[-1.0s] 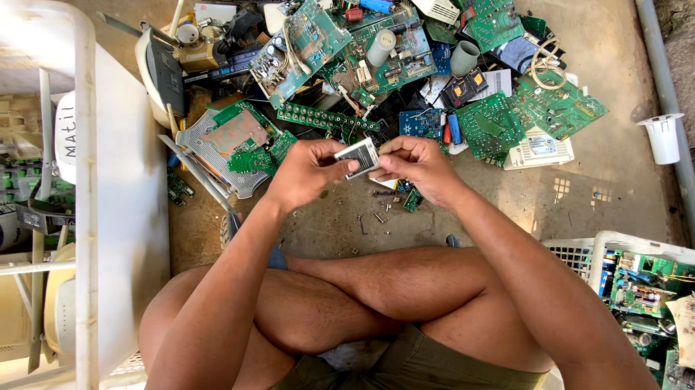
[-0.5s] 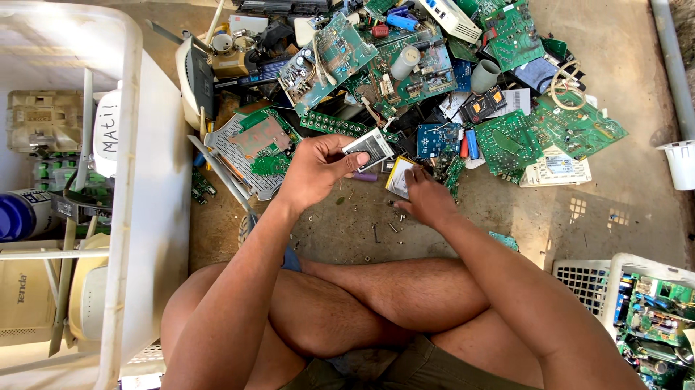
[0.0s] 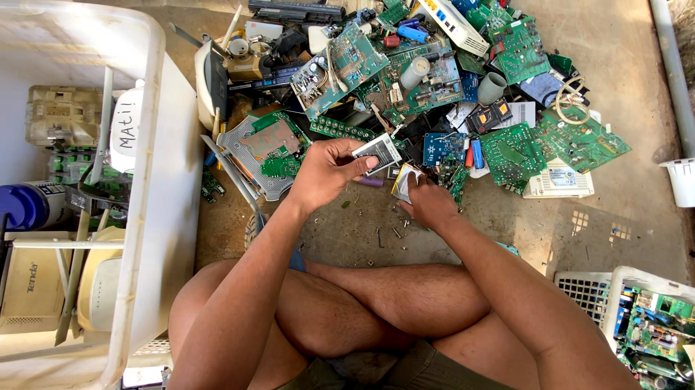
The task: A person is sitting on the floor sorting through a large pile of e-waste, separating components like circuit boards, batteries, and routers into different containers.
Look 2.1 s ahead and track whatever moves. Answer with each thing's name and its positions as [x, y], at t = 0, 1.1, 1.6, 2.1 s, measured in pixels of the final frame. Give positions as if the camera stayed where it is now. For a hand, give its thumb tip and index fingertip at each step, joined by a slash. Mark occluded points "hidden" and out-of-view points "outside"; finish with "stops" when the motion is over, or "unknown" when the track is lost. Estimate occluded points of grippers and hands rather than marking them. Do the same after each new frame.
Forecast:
white phone battery with black label: [377, 155] [364, 151] [351, 170] [258, 235]
silver pouch battery with yellow edge: [406, 183] [422, 164] [417, 176] hidden
left hand: [375, 162]/[374, 155] [364, 158]/[362, 147] [350, 179]/[347, 165] [247, 254]/[256, 231]
right hand: [402, 204]/[414, 176] [431, 165]/[430, 151] [427, 183]/[425, 171] [428, 195]/[434, 191]

